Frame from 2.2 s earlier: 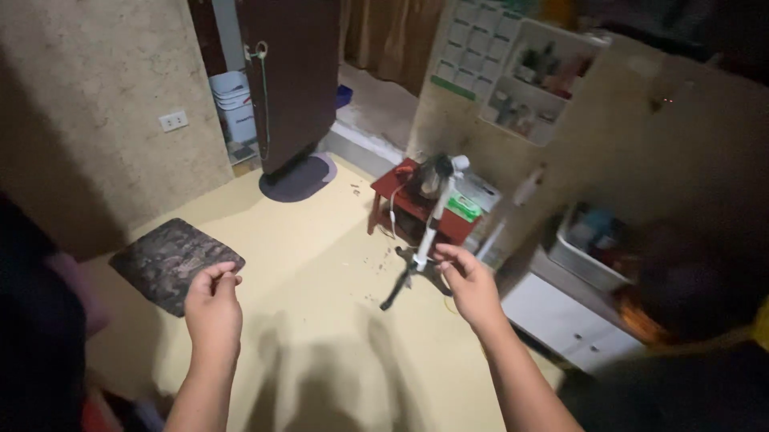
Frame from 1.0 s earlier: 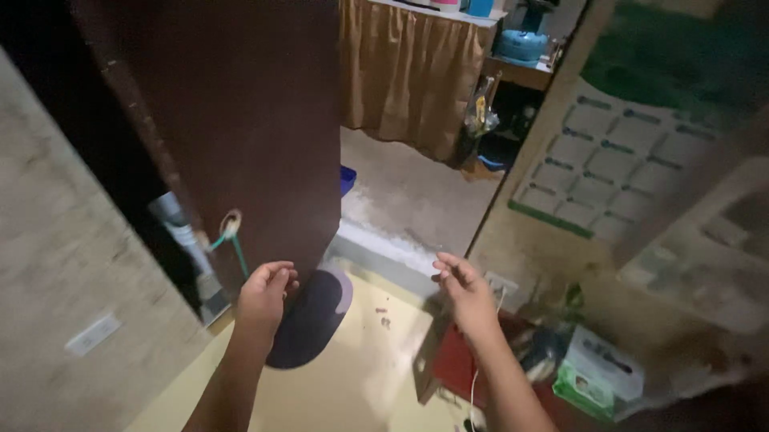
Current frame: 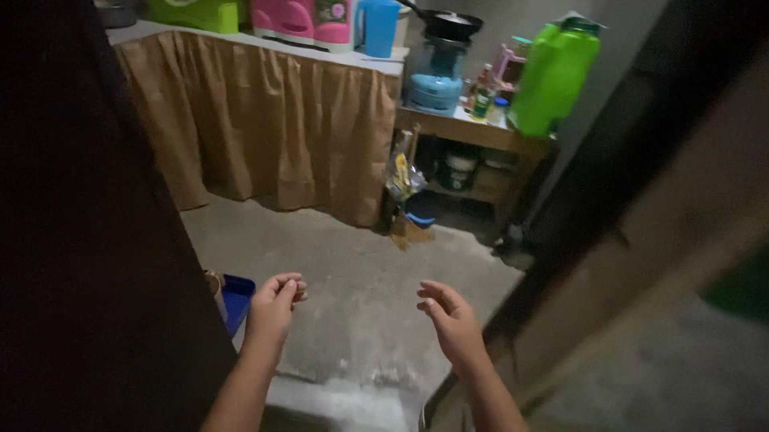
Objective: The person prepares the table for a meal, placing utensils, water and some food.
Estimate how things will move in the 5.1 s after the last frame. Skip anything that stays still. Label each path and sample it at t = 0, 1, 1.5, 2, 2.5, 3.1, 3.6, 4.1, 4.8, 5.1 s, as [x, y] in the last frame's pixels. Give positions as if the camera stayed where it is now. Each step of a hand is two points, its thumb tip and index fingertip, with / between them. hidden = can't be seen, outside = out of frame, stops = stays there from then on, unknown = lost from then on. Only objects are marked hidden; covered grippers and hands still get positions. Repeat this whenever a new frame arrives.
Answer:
left hand: [292, 283]/[300, 280] [231, 75]/[237, 78] [179, 14]/[184, 18] outside outside [171, 3]/[172, 12] [178, 20]/[181, 26] [184, 38]/[179, 37] outside outside
right hand: [427, 300]/[422, 285] [327, 70]/[322, 67] [293, 30]/[287, 28] [248, 5]/[242, 5] outside outside outside outside outside outside

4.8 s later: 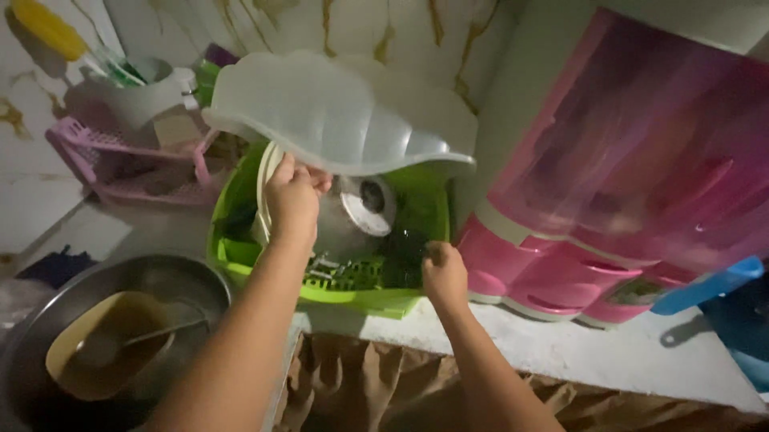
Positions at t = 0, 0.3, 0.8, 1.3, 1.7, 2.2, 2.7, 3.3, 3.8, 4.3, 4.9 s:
translucent domed dish rack cover: [342, 114] [355, 96] stops
dark glass mug: [411, 250] [403, 241] [402, 243] [433, 235] [342, 287] [250, 343] [246, 360] [247, 368] [253, 363] stops
left hand: [302, 165]/[306, 151] [324, 165]/[317, 143] [326, 199]/[327, 187] [333, 240]/[340, 235] [343, 346]/[278, 247] [270, 375]/[201, 318] [267, 389]/[201, 339] [270, 401]/[204, 348] [203, 379]/[167, 357] [160, 264]/[152, 263] [232, 242]/[238, 222]
right hand: [430, 257]/[432, 246] [404, 254]/[419, 229] [393, 261]/[417, 233] [449, 235]/[470, 219] [373, 278]/[342, 286] [302, 319]/[286, 327] [289, 336]/[275, 344] [285, 345]/[275, 354] [287, 333]/[281, 330] [268, 262]/[265, 254] [273, 193]/[265, 194]

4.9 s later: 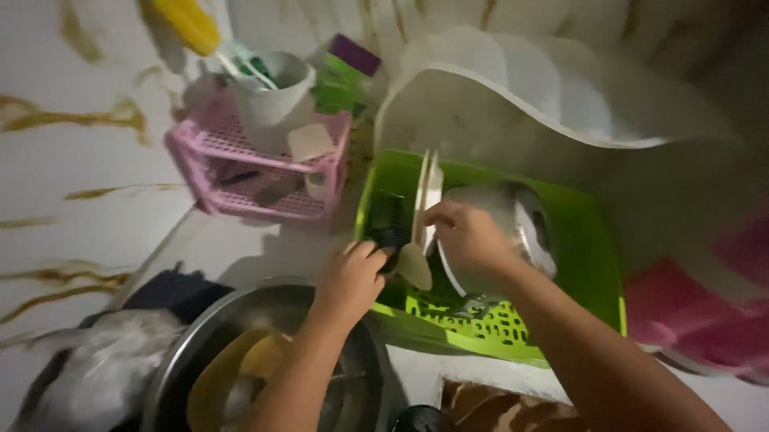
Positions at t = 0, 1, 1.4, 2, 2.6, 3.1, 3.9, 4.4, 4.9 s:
clear round mug lid: hidden hidden hidden hidden hidden hidden [505, 306] [446, 420] [411, 430]
black-handled kitchen utensil: [387, 246] [367, 221] [367, 217] [361, 217] [362, 219] [357, 224] [392, 264] stops
left hand: [382, 276]/[385, 253] [364, 230]/[353, 217] [363, 228]/[350, 219] [359, 225]/[346, 224] [360, 227]/[346, 230] [344, 234]/[338, 239] [414, 282]/[389, 261] [375, 394]/[363, 388] outside
right hand: [440, 226]/[425, 224] [411, 236]/[411, 230] [391, 221]/[394, 209] [405, 215]/[408, 204] [386, 194]/[388, 182] [394, 203]/[396, 188] [531, 309]/[518, 292] [468, 395]/[459, 386] [408, 402]/[390, 396]

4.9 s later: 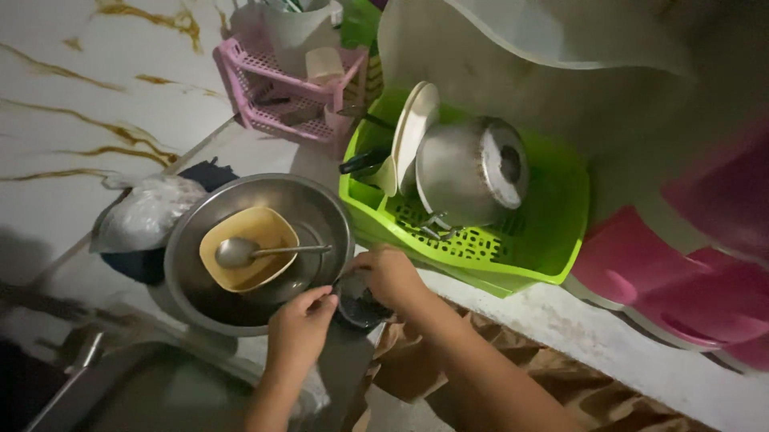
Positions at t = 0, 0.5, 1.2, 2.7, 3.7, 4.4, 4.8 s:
translucent domed dish rack cover: [529, 58] [529, 58] [529, 58] [529, 58] [525, 55] [509, 92] [485, 136]
left hand: [335, 299]/[327, 291] [335, 304]/[328, 292] [342, 300]/[327, 288] [342, 278]/[335, 282] [435, 73]/[425, 75] [337, 125]/[324, 117] [318, 114]/[346, 106]
right hand: [363, 275]/[349, 267] [351, 289]/[338, 278] [376, 257]/[374, 251] [364, 278]/[364, 264] [513, 83]/[511, 46] [476, 159]/[468, 131] [446, 217]/[439, 182]

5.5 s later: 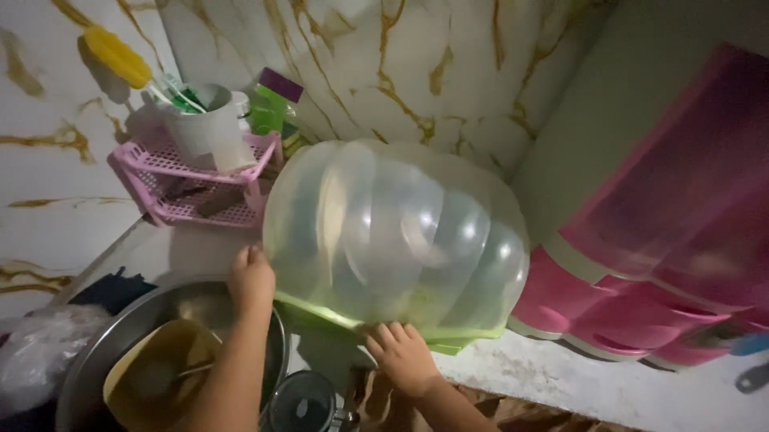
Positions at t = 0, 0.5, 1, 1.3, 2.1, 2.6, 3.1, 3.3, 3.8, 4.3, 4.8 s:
translucent domed dish rack cover: [396, 240] [407, 218] [404, 208] [411, 208] [423, 221] stops
green dish rack base: [384, 326] [393, 297] [393, 288] [399, 290] [421, 295] stops
left hand: [256, 245]/[257, 248] [300, 216]/[297, 228] [305, 209]/[296, 224] [342, 230]/[299, 229] [679, 360]/[641, 325] outside outside [765, 255]/[740, 244] [746, 229]/[740, 225] outside outside
right hand: [380, 357]/[366, 333] [390, 319]/[377, 297] [403, 316]/[382, 289] [411, 317]/[398, 291] outside outside outside outside outside outside/[752, 252] [728, 252]/[715, 249]

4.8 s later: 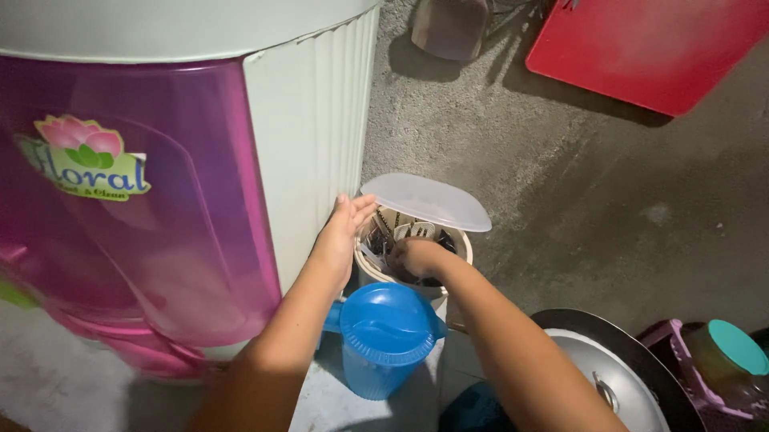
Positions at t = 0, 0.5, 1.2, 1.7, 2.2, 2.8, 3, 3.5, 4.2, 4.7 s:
translucent utensil holder lid: [427, 200] [427, 202] [417, 235] [395, 260] [395, 260] hidden hidden hidden hidden hidden
clear drinking straw: hidden hidden [398, 303] [297, 388] outside outside outside outside outside outside
left hand: [341, 196]/[376, 196] [342, 200]/[376, 199] [366, 230]/[378, 226] [306, 373]/[331, 355] outside outside outside outside outside outside
right hand: [395, 262]/[394, 259] [401, 271]/[399, 264] [410, 310]/[402, 296] [322, 342]/[330, 333] outside outside outside outside outside outside

